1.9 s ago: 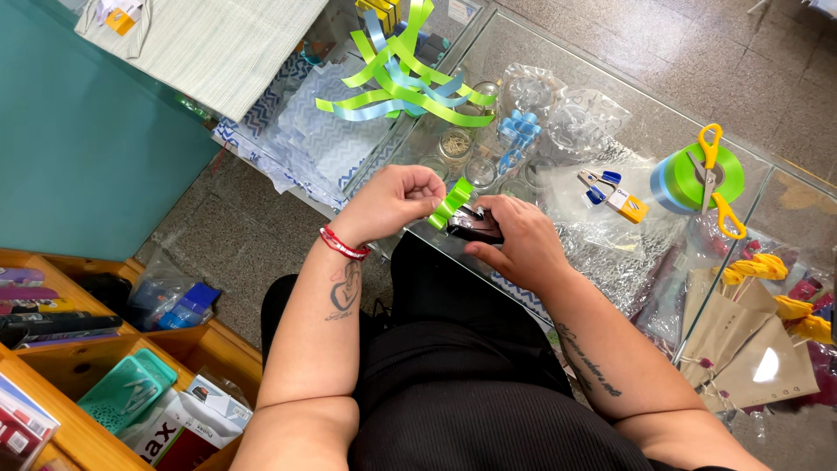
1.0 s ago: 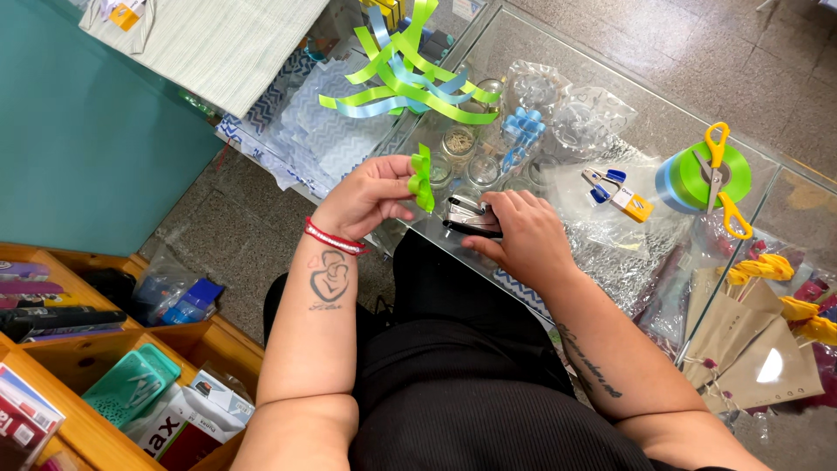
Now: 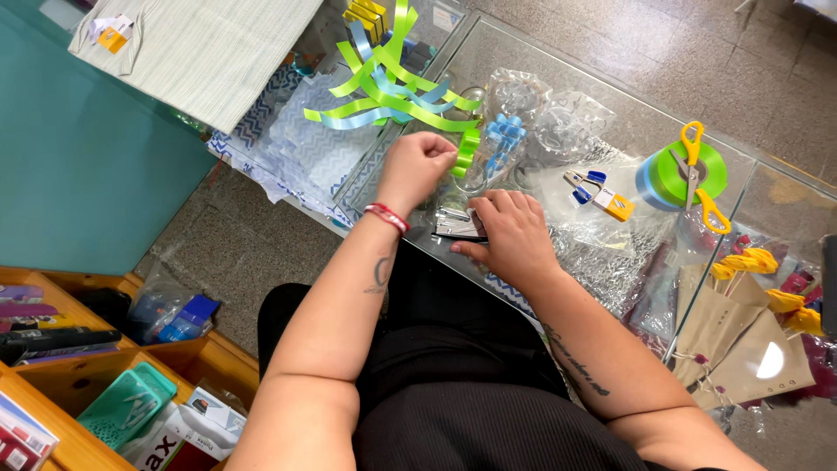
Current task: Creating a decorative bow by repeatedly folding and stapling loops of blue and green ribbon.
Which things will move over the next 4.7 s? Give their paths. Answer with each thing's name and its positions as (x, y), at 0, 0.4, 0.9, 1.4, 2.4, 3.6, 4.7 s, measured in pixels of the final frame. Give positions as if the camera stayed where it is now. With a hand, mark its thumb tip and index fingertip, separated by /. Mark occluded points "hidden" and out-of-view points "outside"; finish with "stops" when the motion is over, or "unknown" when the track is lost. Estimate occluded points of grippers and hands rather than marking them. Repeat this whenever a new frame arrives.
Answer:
green satin ribbon piece: (466, 153) (485, 158) stops
green satin ribbon piece: (425, 115) (425, 115) (425, 115) (410, 111) (528, 173) (561, 164) (539, 213)
left hand: (458, 155)/(458, 153) (471, 147)/(478, 141) (470, 163)/(476, 158) (449, 147)/(468, 129) (506, 216)/(515, 224) (495, 209)/(488, 217) (528, 229)/(530, 231)
right hand: (455, 250)/(473, 208) (456, 250)/(473, 207) (457, 250)/(474, 208) (456, 250)/(471, 209) (526, 198)/(513, 217) (522, 187)/(513, 188) (521, 188)/(526, 176)

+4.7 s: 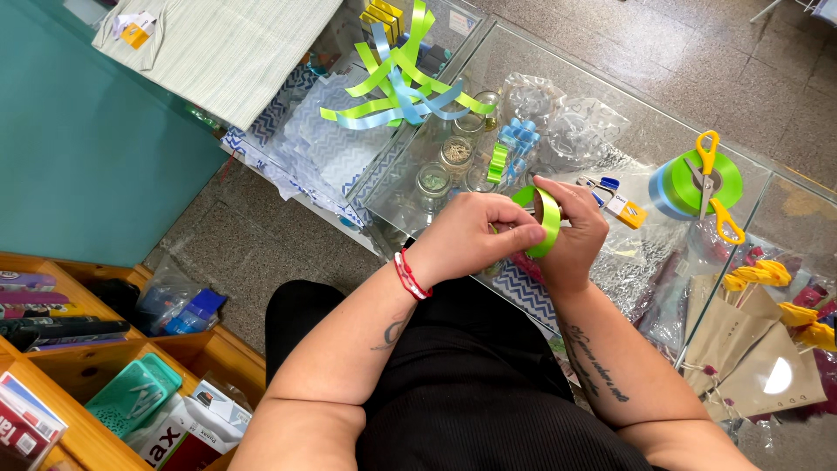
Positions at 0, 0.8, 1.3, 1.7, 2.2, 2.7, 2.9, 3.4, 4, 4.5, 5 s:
green satin ribbon piece: (548, 216) (525, 225) (505, 216) (505, 237) (488, 235) (491, 234) (489, 208) (514, 196) (505, 204) (500, 195) (515, 218)
left hand: (536, 232)/(539, 234) (513, 229)/(517, 227) (510, 199)/(516, 191) (500, 201)/(506, 205) (492, 196)/(498, 189) (492, 210)/(493, 205) (482, 188)/(485, 184) (493, 206)/(495, 203) (487, 206)/(486, 208) (483, 207)/(486, 206) (495, 230)/(504, 228)
right hand: (531, 192)/(536, 180) (523, 205)/(518, 200) (512, 211)/(504, 217) (525, 208)/(504, 213) (524, 205)/(507, 204) (513, 208)/(499, 214) (518, 209)/(501, 217) (526, 202)/(509, 235) (512, 210)/(502, 238) (522, 198)/(518, 184) (509, 209)/(525, 194)

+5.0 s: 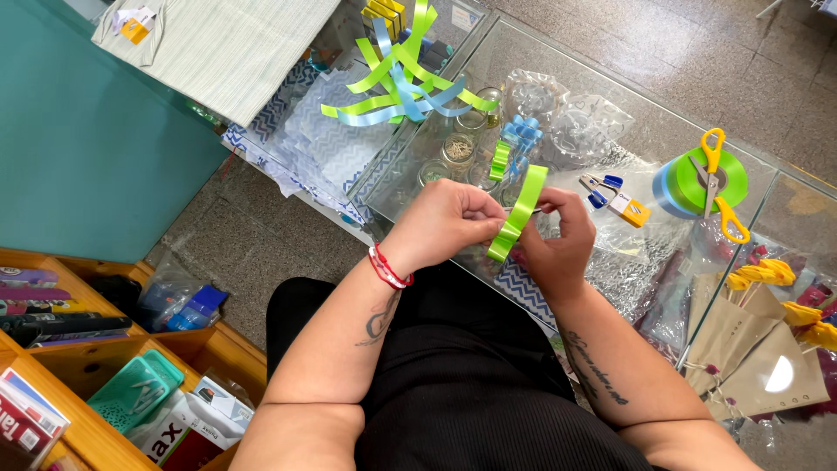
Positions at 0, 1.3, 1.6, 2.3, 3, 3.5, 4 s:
black and silver stapler: (489, 234) (489, 234) (489, 234) (489, 234) (489, 234) (489, 234) (470, 224)
green satin ribbon piece: (518, 216) (499, 213) (500, 214) (499, 216) (495, 217) (474, 198) (441, 178)
left hand: (498, 228)/(506, 226) (487, 205)/(492, 200) (492, 207)/(495, 198) (492, 209)/(492, 202) (489, 213)/(492, 203) (469, 196)/(469, 188) (436, 174)/(435, 166)
right hand: (512, 207)/(528, 191) (513, 208)/(504, 211) (513, 209)/(502, 212) (508, 211)/(498, 218) (500, 212)/(500, 214) (484, 217)/(487, 197) (474, 251)/(494, 204)

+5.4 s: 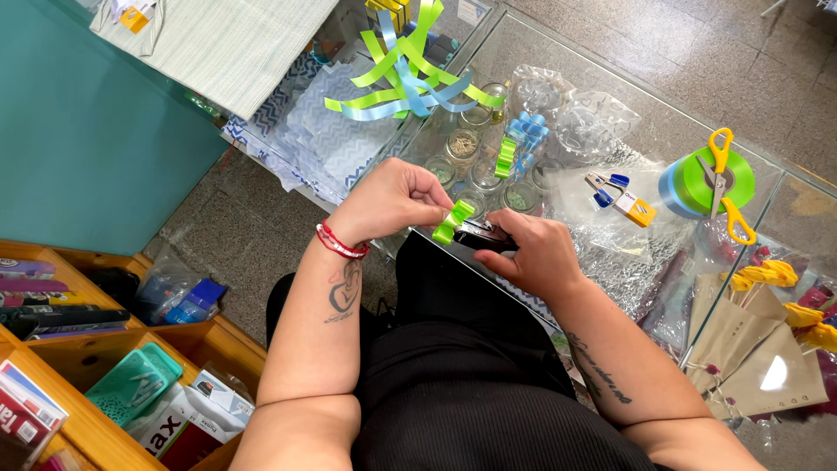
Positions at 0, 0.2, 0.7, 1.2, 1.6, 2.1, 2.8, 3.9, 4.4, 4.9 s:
green satin ribbon piece: (452, 222) (450, 226) (438, 196) (458, 164) (489, 151) stops
light blue satin ribbon piece: (428, 90) (428, 90) (428, 90) (428, 90) (428, 90) (419, 85) (498, 96) (568, 173) (544, 199) (493, 228)
left hand: (439, 218)/(451, 214) (440, 220)/(452, 215) (430, 196)/(438, 188) (452, 163)/(453, 159) (480, 144)/(482, 140) (451, 128)/(460, 101) (479, 135)/(475, 140) (517, 210)/(512, 214) (503, 202)/(501, 209) (513, 190)/(513, 192)
right hand: (472, 256)/(490, 223) (472, 256)/(491, 224) (470, 259)/(481, 217) (469, 246)/(491, 207) (470, 253)/(489, 211) (470, 253)/(490, 211) (475, 231)/(490, 192) (540, 189)/(536, 197) (516, 203)/(524, 205) (510, 207)/(505, 206)

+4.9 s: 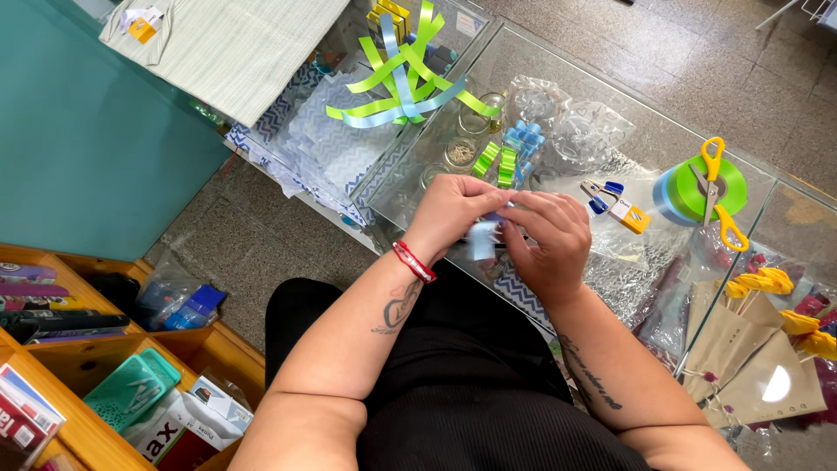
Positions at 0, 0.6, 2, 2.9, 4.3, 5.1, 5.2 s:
black and silver stapler: (501, 238) (501, 238) (501, 238) (501, 238) (501, 238) (501, 238) (476, 234)
light blue satin ribbon piece: (487, 233) (535, 193) (511, 226) (509, 207) (504, 219) (487, 209) (478, 202)
left hand: (507, 197)/(508, 198) (527, 201)/(533, 195) (504, 234)/(505, 234) (500, 209)/(500, 206) (495, 219)/(496, 217) (478, 208)/(482, 199) (470, 201)/(475, 191)
right hand: (504, 213)/(499, 212) (529, 200)/(536, 201) (516, 212)/(513, 211) (519, 213)/(511, 205) (513, 220)/(506, 243) (504, 217)/(496, 216) (491, 225)/(488, 215)

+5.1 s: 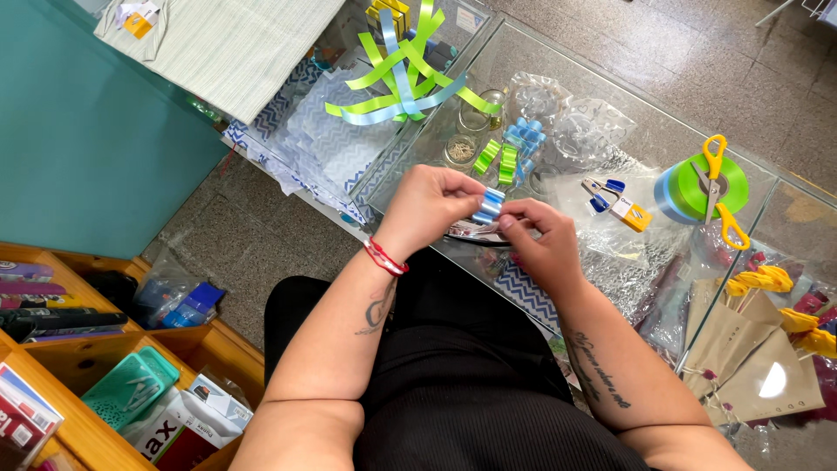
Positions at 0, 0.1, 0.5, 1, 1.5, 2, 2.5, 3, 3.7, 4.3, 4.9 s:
black and silver stapler: (481, 233) (481, 232) (478, 227) (488, 211) (485, 224) (484, 230) (488, 230) (475, 224) stops
light blue satin ribbon piece: (489, 205) (480, 199) (441, 173) (443, 177) (450, 196) (451, 206) (456, 212) (435, 181) (462, 161) hidden hidden
green satin ribbon piece: (442, 80) (442, 80) (442, 80) (442, 80) (442, 80) (442, 80) (442, 80) (442, 80) (442, 80) (436, 81) (494, 133)
left hand: (479, 205)/(484, 195) (471, 198)/(477, 188) (439, 169)/(438, 159) (440, 173)/(439, 164) (442, 193)/(449, 181) (440, 200)/(452, 188) (449, 206)/(460, 197) (432, 178)/(434, 171) (454, 160)/(455, 158) (505, 147)/(504, 126) (503, 151)/(516, 157)
right hand: (506, 213)/(498, 213) (492, 222)/(490, 212) (477, 261)/(495, 205) (481, 231)/(505, 198) (486, 243)/(491, 211) (483, 246)/(487, 213) (480, 251)/(497, 219) (471, 249)/(487, 207) (470, 253)/(484, 209) (469, 254)/(484, 209) (477, 235)/(484, 202)

